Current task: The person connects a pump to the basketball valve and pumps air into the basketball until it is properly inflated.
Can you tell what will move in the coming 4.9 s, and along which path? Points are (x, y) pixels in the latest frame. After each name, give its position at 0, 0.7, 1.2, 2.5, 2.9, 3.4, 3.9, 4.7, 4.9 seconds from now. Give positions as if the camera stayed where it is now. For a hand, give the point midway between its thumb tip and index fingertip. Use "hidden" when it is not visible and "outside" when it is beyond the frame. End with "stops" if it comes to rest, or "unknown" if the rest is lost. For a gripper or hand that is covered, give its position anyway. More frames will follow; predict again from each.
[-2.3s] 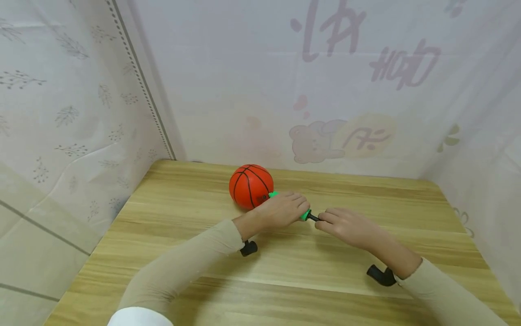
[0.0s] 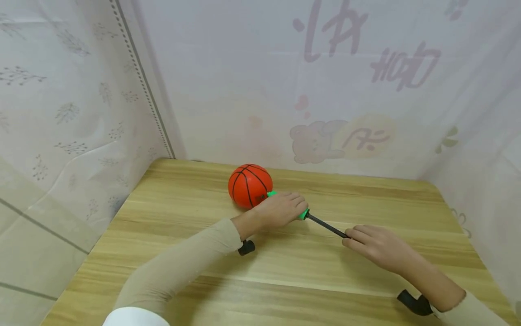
small orange basketball: (250, 187) (250, 187) (251, 186) (257, 192) stops
green hand pump with black plunger: (292, 206) (292, 206) (299, 202) (298, 200) (298, 200) (298, 200) (300, 201) (304, 202) (305, 202)
left hand: (296, 215) (299, 216) (291, 200) (264, 194) stops
right hand: (343, 246) (313, 224) (319, 217) (315, 206) (297, 193) (272, 197) (273, 199) (278, 202) (279, 202)

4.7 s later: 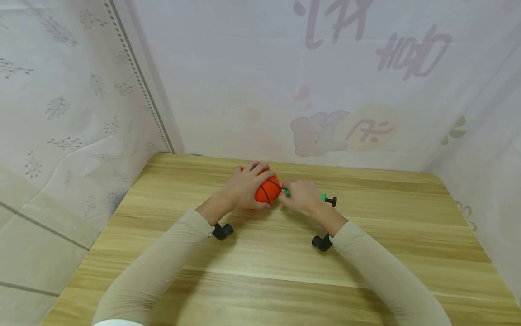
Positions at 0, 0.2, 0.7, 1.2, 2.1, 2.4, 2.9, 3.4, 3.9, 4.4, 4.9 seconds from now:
green hand pump with black plunger: (307, 196) (308, 195) (308, 195) (309, 196) (312, 195) (313, 195) (314, 195) (327, 193) (337, 197) (337, 202) (337, 202)
right hand: (280, 196) (281, 196) (282, 197) (283, 197) (285, 197) (287, 197) (289, 197) (301, 195) (311, 195) (311, 202) (312, 200)

